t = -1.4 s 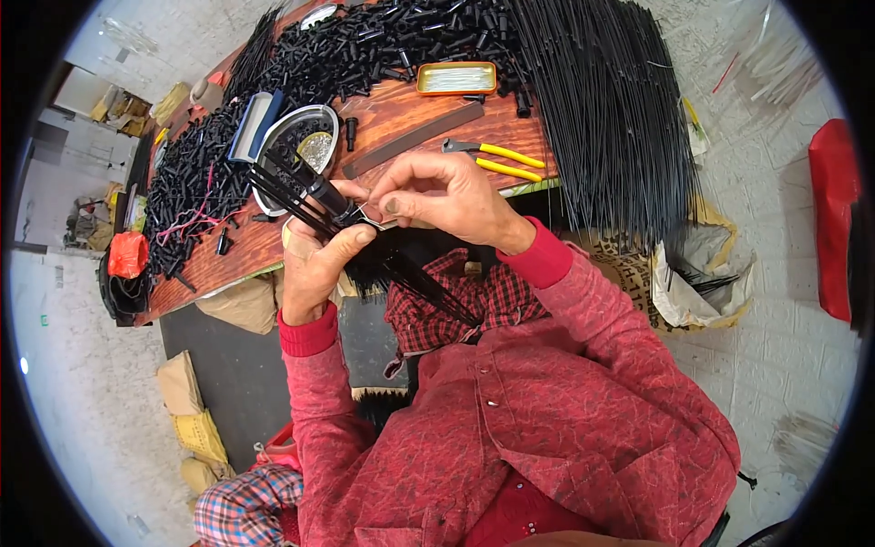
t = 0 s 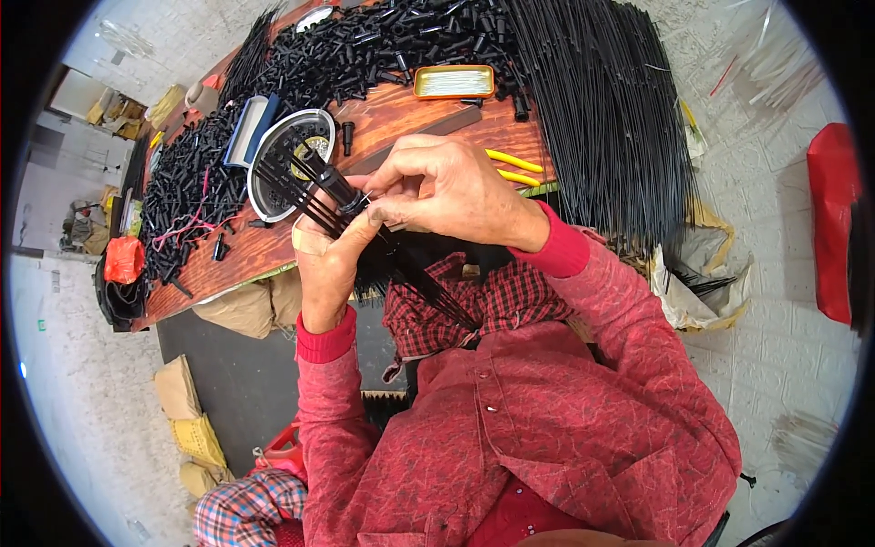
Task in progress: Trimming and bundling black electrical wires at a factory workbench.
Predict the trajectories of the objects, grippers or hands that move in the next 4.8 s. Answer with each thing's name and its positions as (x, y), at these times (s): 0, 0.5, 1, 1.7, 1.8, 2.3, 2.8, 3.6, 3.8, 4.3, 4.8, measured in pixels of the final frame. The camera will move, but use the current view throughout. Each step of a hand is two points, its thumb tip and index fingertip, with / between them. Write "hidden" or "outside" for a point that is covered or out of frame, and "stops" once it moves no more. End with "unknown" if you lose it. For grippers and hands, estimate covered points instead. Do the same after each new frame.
bundle of black ribs with plastic hub: (361, 223) (380, 173) (352, 187) (365, 181) (365, 182) (376, 186) (352, 203) (354, 242) (359, 239) (372, 230) (378, 229)
yellow-handled cutting pliers: (503, 164) (503, 164) (503, 164) (503, 164) (503, 164) (503, 164) (503, 164) (487, 165) (480, 164) (437, 169) (442, 164)
left hand: (380, 207)/(370, 184) (396, 181)/(375, 179) (363, 198)/(345, 173) (376, 192)/(356, 172) (379, 194)/(359, 172) (389, 187)/(374, 169) (369, 197)/(355, 177) (358, 209)/(352, 197) (362, 206)/(358, 196) (377, 203)/(371, 193) (383, 202)/(376, 194)
right hand: (386, 209)/(380, 188) (402, 163)/(410, 168) (374, 164)/(385, 167) (386, 165)/(398, 173) (390, 164)/(400, 172) (402, 171)/(398, 166) (483, 163)/(480, 139) (490, 165)/(497, 164) (468, 172)/(466, 184) (474, 180)/(462, 165) (478, 171)/(470, 156)

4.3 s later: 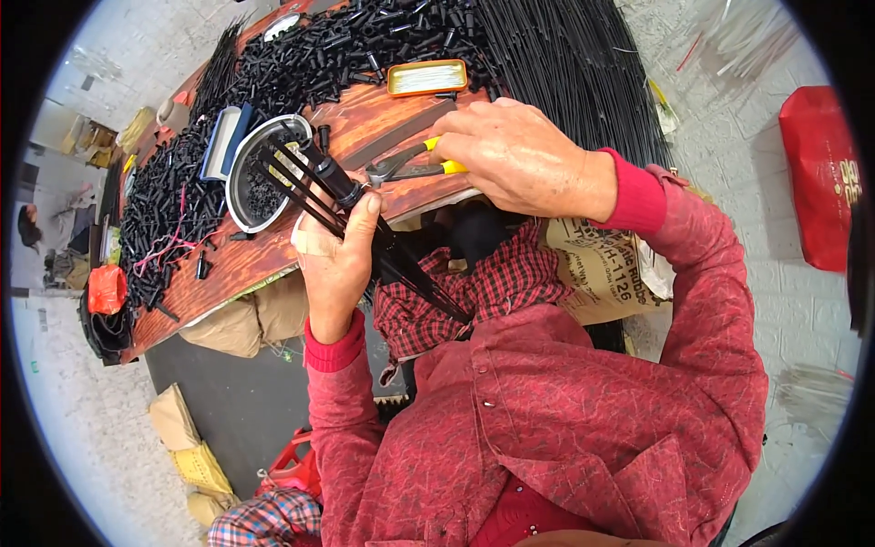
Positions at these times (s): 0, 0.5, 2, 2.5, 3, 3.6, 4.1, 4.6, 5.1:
bundle of black ribs with plastic hub: (366, 223) (373, 221) (357, 233) (356, 234) (349, 240) (339, 254) (328, 260) (321, 266) (320, 271)
yellow-handled cutting pliers: (427, 159) (433, 153) (445, 198) (419, 177) (421, 195) (409, 216) (383, 237) (371, 217) (371, 223)
left hand: (371, 195)/(363, 186) (377, 193)/(368, 186) (366, 218)/(354, 181) (365, 206)/(351, 175) (357, 219)/(344, 183) (338, 237)/(328, 197) (312, 250)/(311, 211) (303, 251)/(289, 219) (303, 269)/(297, 228)
right hand: (465, 166)/(453, 152) (470, 156)/(461, 141) (454, 185)/(485, 208) (485, 191)/(457, 135) (477, 223)/(464, 171) (468, 229)/(435, 182) (423, 253)/(407, 217) (427, 206)/(397, 178) (435, 219)/(392, 195)

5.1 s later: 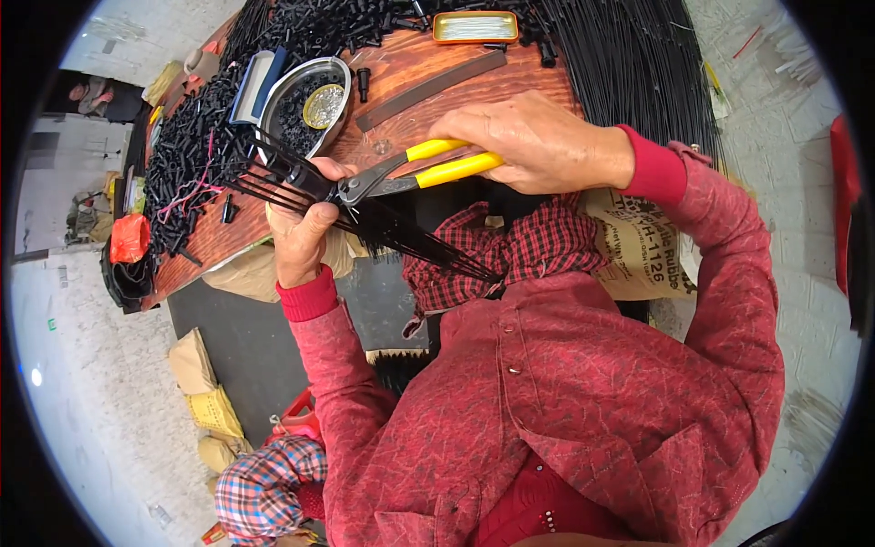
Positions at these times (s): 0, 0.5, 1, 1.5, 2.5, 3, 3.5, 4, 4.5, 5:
bundle of black ribs with plastic hub: (353, 215) (353, 208) (345, 196) (343, 194) (352, 204) (365, 199) (372, 205) (369, 211) (366, 211) (364, 216)
yellow-handled cutting pliers: (413, 165) (406, 165) (399, 155) (400, 152) (417, 159) (447, 166) (452, 156) (454, 165) (456, 169) (449, 179)
left hand: (334, 211)/(331, 168) (324, 198)/(326, 158) (316, 183)/(327, 151) (327, 177)/(328, 152) (349, 184)/(329, 162) (374, 193)/(352, 161) (383, 194)/(368, 163) (376, 198)/(367, 164) (373, 208)/(375, 168) (372, 218)/(377, 174)
right hand: (481, 168)/(437, 138) (473, 169)/(431, 139) (456, 156)/(419, 130) (453, 151)/(418, 125) (480, 169)/(445, 134) (503, 188)/(502, 212) (495, 166)/(473, 176) (499, 174)/(478, 183) (505, 182)/(471, 183) (507, 191)/(464, 187)

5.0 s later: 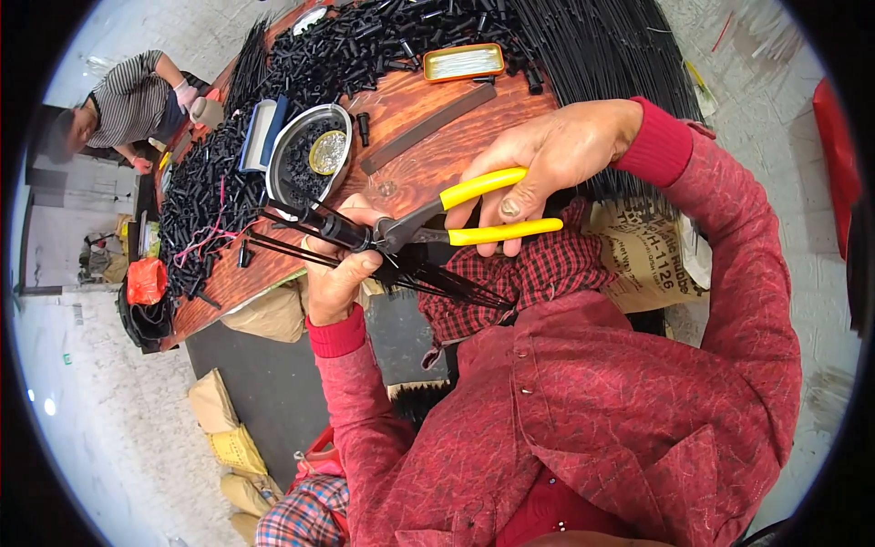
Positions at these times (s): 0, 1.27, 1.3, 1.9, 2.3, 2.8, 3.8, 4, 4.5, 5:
bundle of black ribs with plastic hub: (375, 257) (375, 244) (376, 244) (376, 252) (387, 247) (390, 238) (379, 235) (371, 239) (381, 243) (378, 244)
yellow-handled cutting pliers: (448, 217) (442, 226) (444, 225) (449, 220) (392, 171) (386, 157) (410, 145) (430, 183) (442, 197) (439, 202)
left hand: (382, 259)/(384, 217) (370, 227)/(362, 201) (371, 226)/(362, 199) (379, 245)/(357, 194) (394, 236)/(369, 190) (398, 223)/(375, 188) (385, 217)/(374, 185) (368, 217)/(352, 182) (383, 229)/(365, 197) (382, 231)/(365, 200)
right hand: (501, 224)/(464, 223) (466, 238)/(476, 262) (465, 237)/(472, 248) (478, 231)/(473, 228) (412, 233)/(405, 180) (392, 205)/(387, 167) (432, 183)/(419, 170) (457, 199)/(438, 194) (487, 208)/(452, 198) (478, 215)/(458, 203)

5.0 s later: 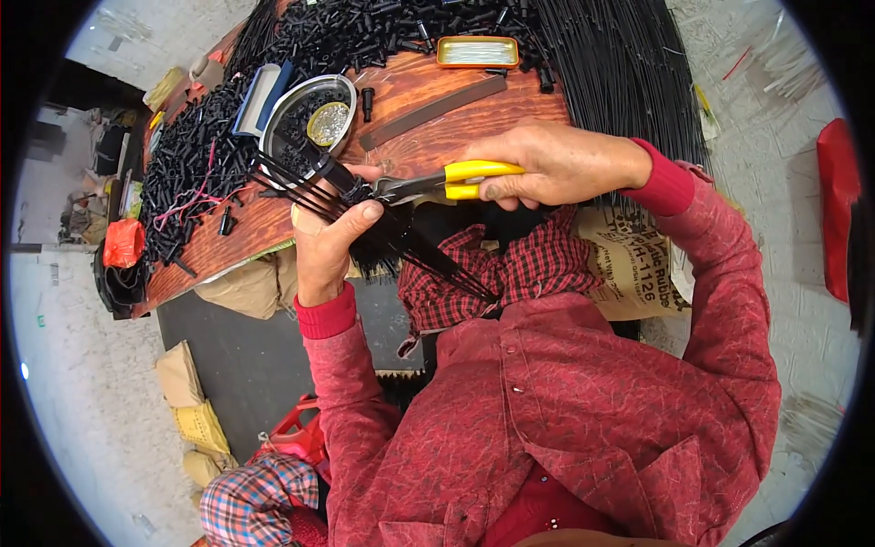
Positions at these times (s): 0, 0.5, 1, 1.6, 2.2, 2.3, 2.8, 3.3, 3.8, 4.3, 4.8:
bundle of black ribs with plastic hub: (376, 219) (380, 218) (380, 228) (384, 213) (400, 206) (399, 210) (390, 212) (406, 198) (421, 188) (423, 198) (425, 195)
yellow-handled cutting pliers: (447, 182) (453, 193) (469, 208) (466, 209) (479, 187) (484, 199) (466, 217) (487, 209) (506, 166) (521, 194) (509, 202)
left hand: (384, 205)/(368, 171) (387, 205)/(373, 174) (395, 223)/(378, 185) (401, 212)/(390, 175) (410, 194)/(400, 159) (407, 201)/(398, 159) (391, 207)/(399, 175) (409, 198)/(421, 165) (435, 175)/(428, 146) (437, 196)/(440, 156) (429, 186)/(442, 158)
right hand: (486, 200)/(465, 185) (491, 234)/(474, 200) (500, 206)/(488, 212) (501, 218)/(480, 233) (507, 203)/(514, 229) (509, 196)/(510, 252) (493, 199)/(479, 274) (517, 187)/(491, 272) (542, 208)/(519, 135) (556, 185)/(536, 221) (539, 176)/(505, 242)

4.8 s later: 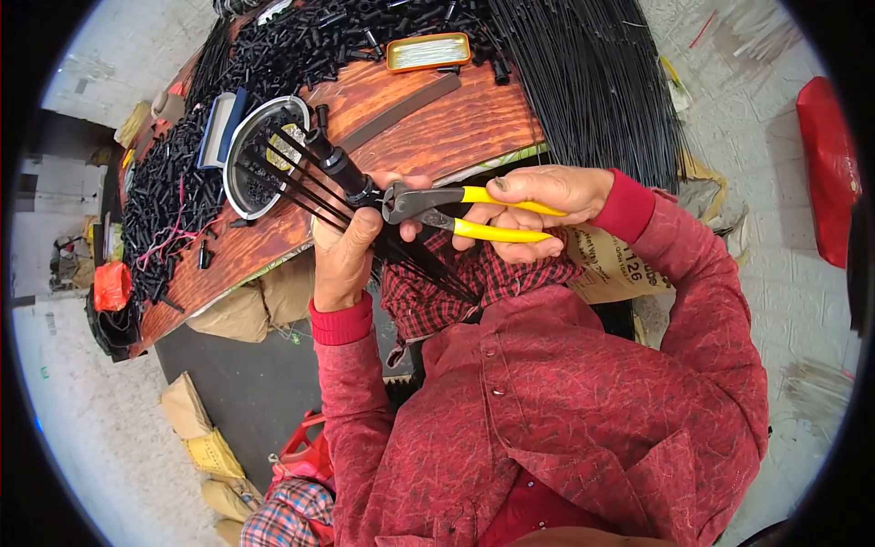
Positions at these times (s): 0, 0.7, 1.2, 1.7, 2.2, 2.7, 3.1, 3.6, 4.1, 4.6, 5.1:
bundle of black ribs with plastic hub: (372, 219) (369, 206) (356, 210) (354, 213) (347, 213) (342, 228) (332, 235) (333, 238) (336, 231) (341, 230) (338, 211)
yellow-handled cutting pliers: (461, 212) (454, 194) (441, 202) (434, 192) (423, 199) (417, 214) (398, 252) (402, 249) (406, 230) (413, 220) (404, 195)
left hand: (372, 212)/(387, 177) (369, 191)/(380, 163) (341, 194)/(363, 163) (342, 199)/(362, 164) (335, 204)/(353, 168) (319, 214)/(335, 168) (319, 226)/(324, 192) (314, 234)/(318, 197) (317, 219)/(322, 185) (315, 224)/(324, 182) (315, 195)/(324, 166)
right hand: (487, 182)/(464, 253) (465, 204)/(495, 238) (463, 217)/(464, 225) (451, 195)/(453, 218) (441, 200)/(449, 232) (430, 211)/(444, 246) (414, 251)/(418, 303) (418, 249)/(418, 294) (427, 233)/(434, 272) (436, 222)/(440, 261) (420, 198)/(432, 234)

